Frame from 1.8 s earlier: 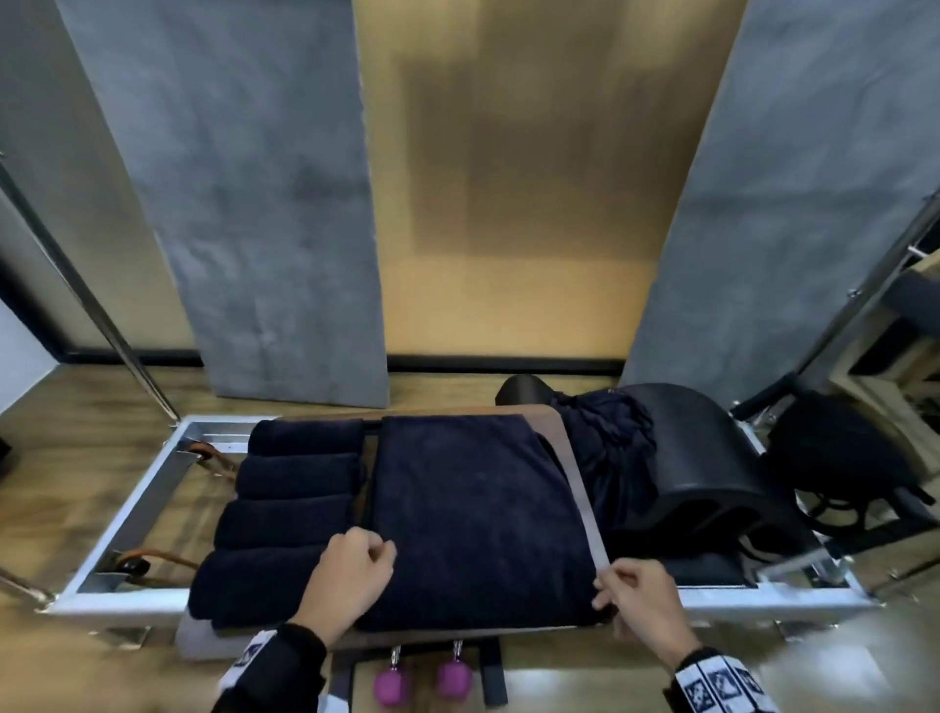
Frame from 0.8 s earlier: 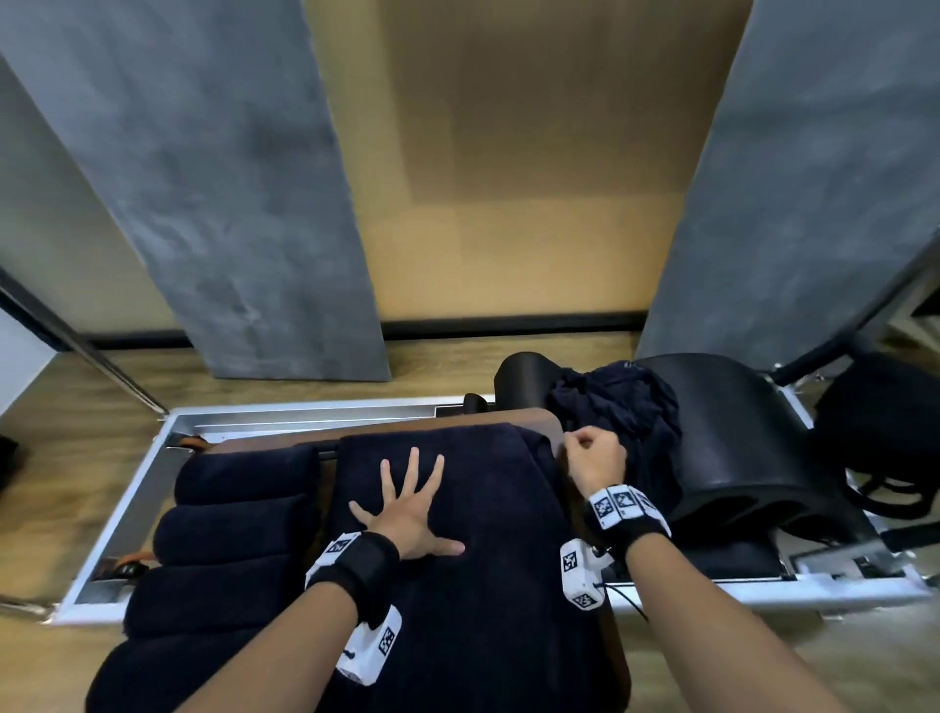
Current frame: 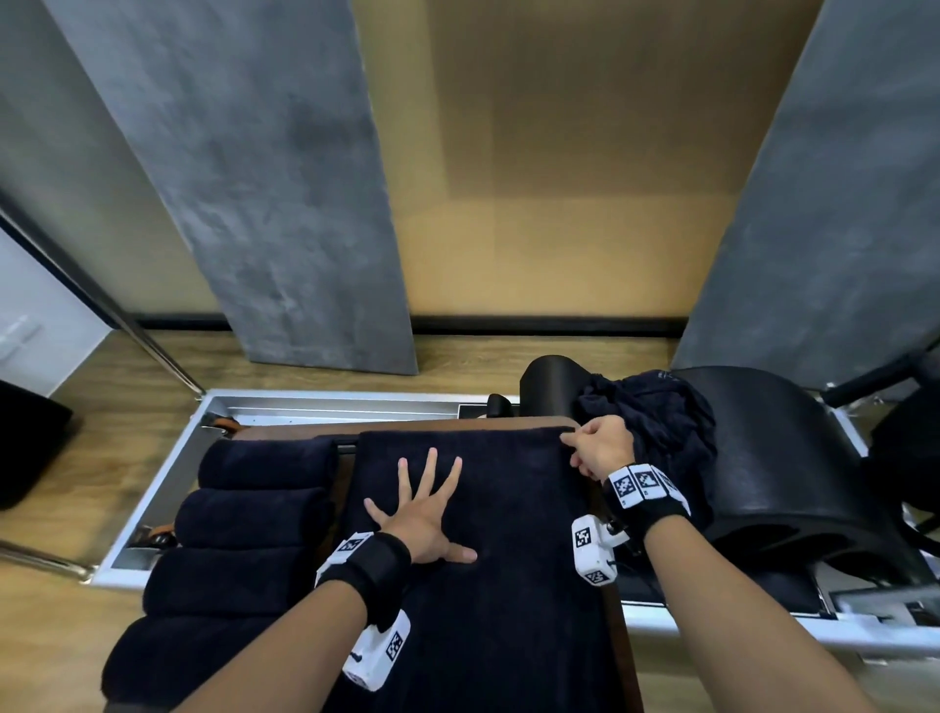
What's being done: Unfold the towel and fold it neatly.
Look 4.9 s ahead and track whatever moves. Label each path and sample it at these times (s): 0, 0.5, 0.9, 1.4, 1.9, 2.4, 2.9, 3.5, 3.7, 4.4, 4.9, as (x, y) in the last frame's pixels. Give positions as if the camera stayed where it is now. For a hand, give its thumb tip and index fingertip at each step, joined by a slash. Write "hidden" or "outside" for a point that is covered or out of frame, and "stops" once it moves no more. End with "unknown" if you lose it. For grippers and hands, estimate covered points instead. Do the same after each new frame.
dark navy towel with white logo: (477, 566) (469, 573) (456, 583) (455, 630) (455, 619) (479, 563) (468, 567) (464, 609) (466, 616) (455, 629) (454, 622)
left hand: (472, 565)/(461, 465) (466, 549)/(445, 484) (413, 698)/(397, 661) outside (344, 599)/(347, 605) (396, 488)/(392, 465) (482, 588)/(467, 582) outside/(437, 653) outside/(430, 707) outside (407, 703)/(387, 693)
right hand: (572, 433)/(580, 446) (535, 521)/(541, 520) (525, 684)/(522, 664) outside (588, 610)/(593, 603) (577, 486)/(569, 476) (573, 560)/(559, 565) outside outside outside outside

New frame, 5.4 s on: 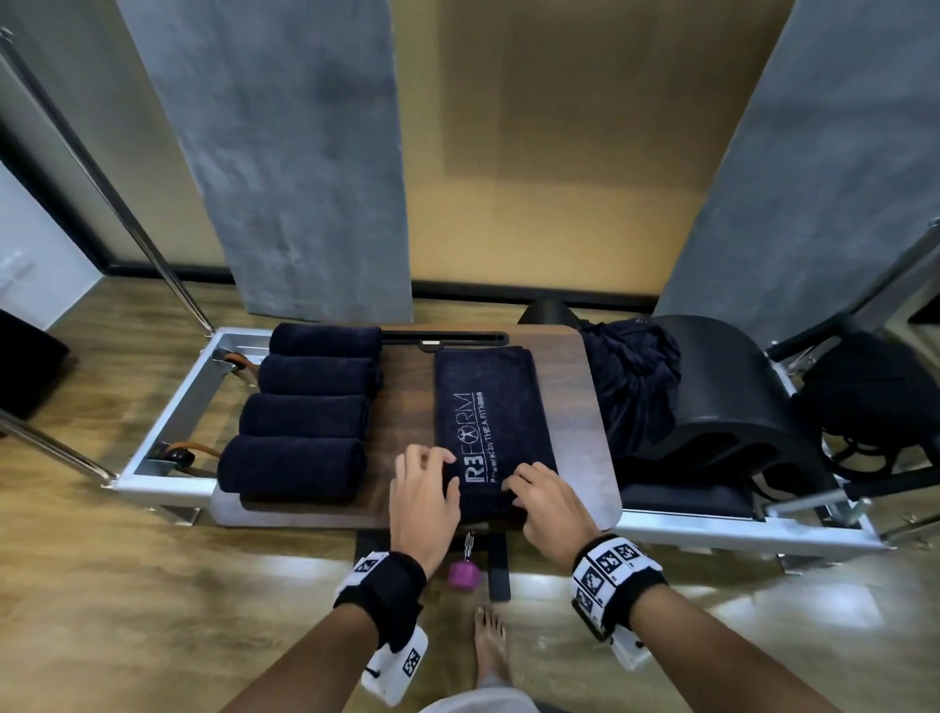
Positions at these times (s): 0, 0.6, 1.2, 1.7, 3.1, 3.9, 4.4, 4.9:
dark navy towel with white logo: (492, 431) (491, 426) (490, 420) (494, 410) (500, 385) (407, 317) (328, 347) (321, 343)
left hand: (459, 482)/(457, 467) (469, 460)/(474, 468) (476, 444)/(469, 426) (477, 404)/(468, 397) (469, 344)/(458, 354) (349, 276)/(354, 277) (267, 314)/(272, 318) (261, 305)/(254, 299)
right hand: (528, 503)/(506, 491) (504, 496)/(511, 467) (510, 437)/(507, 423) (509, 410)/(510, 393) (537, 362)/(541, 375) (433, 296)/(437, 291) (347, 325)/(379, 321) (355, 338)/(387, 329)

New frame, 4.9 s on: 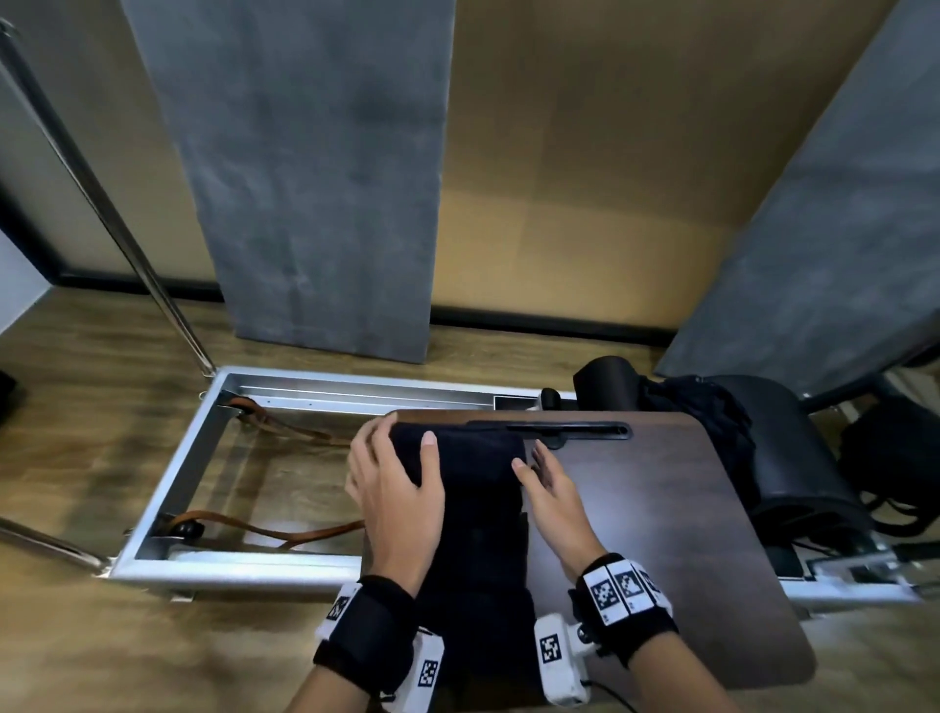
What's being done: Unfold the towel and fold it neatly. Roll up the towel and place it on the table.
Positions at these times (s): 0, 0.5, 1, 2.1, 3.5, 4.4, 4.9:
dark navy towel with white logo: (712, 419) (712, 419) (712, 419) (720, 417) outside outside outside
left hand: (425, 437)/(402, 421) (689, 534)/(685, 543) (913, 599)/(907, 607) (738, 418)/(720, 414) outside outside outside
right hand: (517, 463)/(535, 440) (707, 545)/(694, 526) (934, 623)/(915, 623) (799, 435)/(794, 440) outside outside outside

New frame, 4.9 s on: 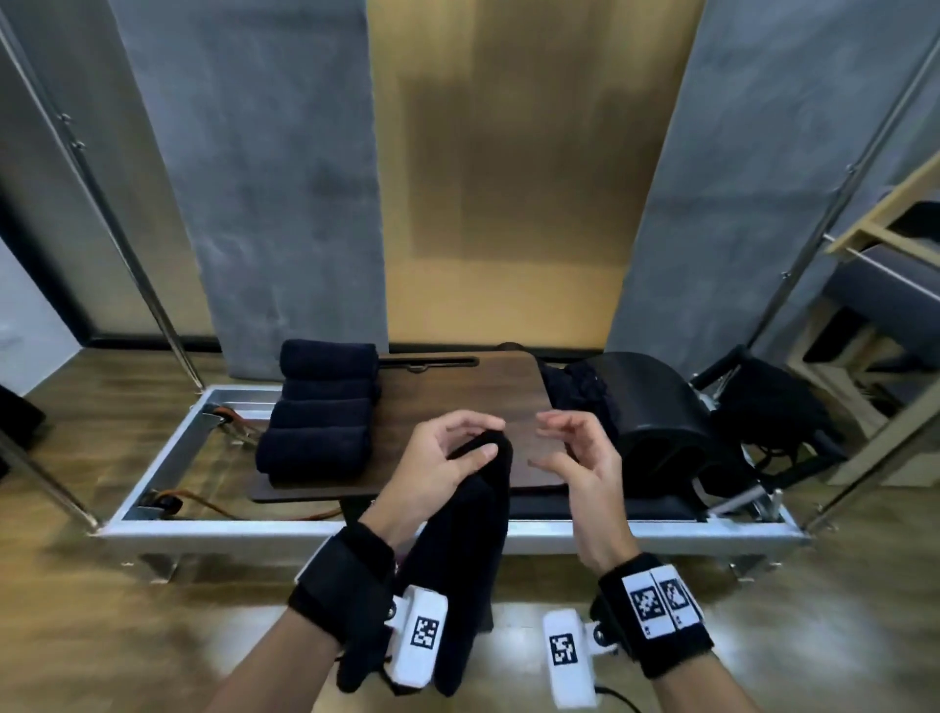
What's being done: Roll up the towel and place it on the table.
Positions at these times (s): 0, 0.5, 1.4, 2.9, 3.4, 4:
dark navy towel with white logo: (452, 559) (399, 572) (457, 535) (426, 521) (456, 458) (470, 399)
left hand: (491, 453)/(497, 428) (432, 475)/(442, 471) (440, 429)/(448, 435) (289, 386)/(294, 381) (339, 339)/(348, 339) (390, 332)/(396, 333)
right hand: (529, 472)/(531, 423) (421, 479)/(431, 472) (461, 457)/(480, 452) (584, 413)/(581, 413) (583, 349)/(579, 356) (538, 335)/(534, 339)

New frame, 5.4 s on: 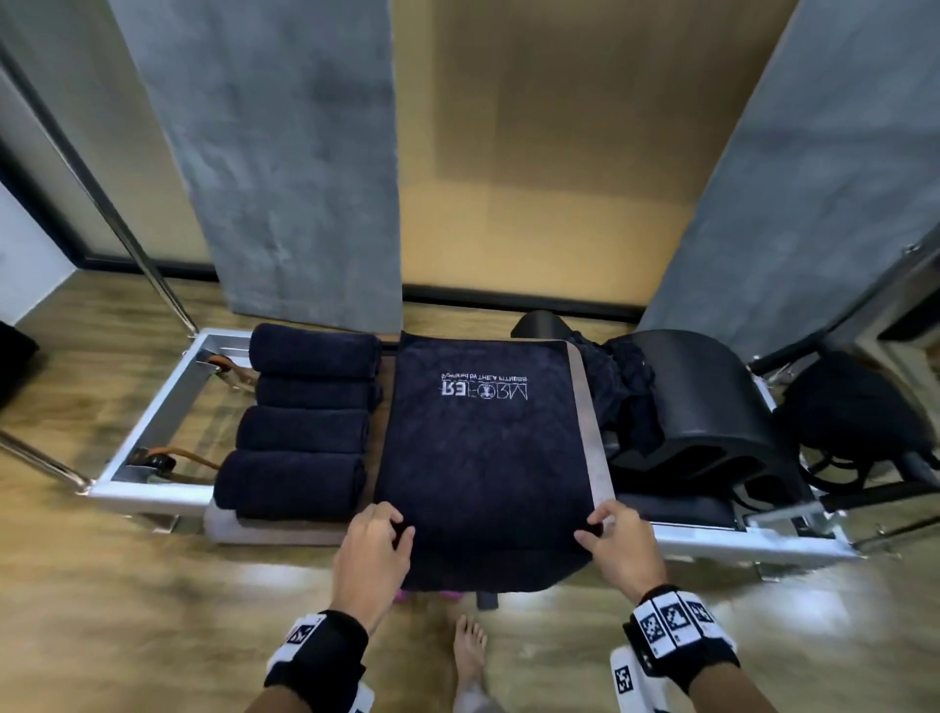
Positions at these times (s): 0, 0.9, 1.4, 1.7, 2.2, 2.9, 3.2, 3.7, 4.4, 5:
dark navy towel with white logo: (485, 463) (501, 454) (489, 454) (486, 449) (485, 447) (500, 403) (499, 388) (495, 398) (499, 374) (526, 335)
left hand: (410, 528)/(401, 530) (456, 394)/(450, 387) (405, 449)/(402, 464) (424, 456)/(422, 459) (426, 545)/(424, 527) (407, 352)/(414, 351) (414, 324)/(416, 334) (417, 341)/(413, 346) (411, 311)/(411, 309) (384, 263)/(373, 265)
right hand: (579, 533)/(592, 531) (545, 396)/(546, 387) (565, 463)/(576, 466) (562, 475)/(567, 461) (536, 548)/(545, 510) (603, 372)/(604, 365) (578, 335)/(580, 333) (561, 348)/(563, 344) (598, 328)/(590, 324) (686, 278)/(679, 285)

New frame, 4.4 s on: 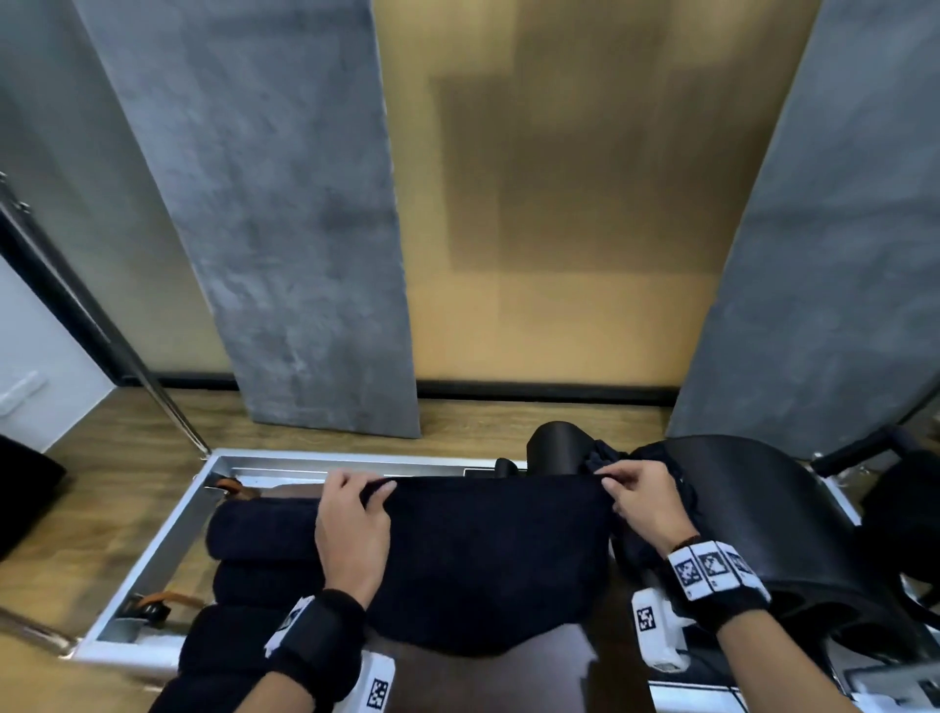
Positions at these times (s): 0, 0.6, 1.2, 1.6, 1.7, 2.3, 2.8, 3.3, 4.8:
dark navy towel with white logo: (492, 559) (501, 567) (486, 650) outside outside (468, 591) outside (508, 665) (495, 662)
left hand: (384, 485)/(384, 484) (317, 485)/(305, 487) (248, 564)/(250, 551) (199, 580)/(205, 587) (217, 566)/(226, 577) (254, 595)/(272, 593) (321, 662)/(325, 666) (429, 584)/(428, 558) (513, 685)/(502, 599)
right hand: (613, 482)/(602, 479) (707, 476)/(698, 484) (751, 545)/(741, 548) (769, 571)/(760, 583) (752, 560)/(742, 568) (707, 600)/(688, 593) (663, 697)/(652, 698) (619, 599)/(614, 605) (588, 608)/(600, 605)

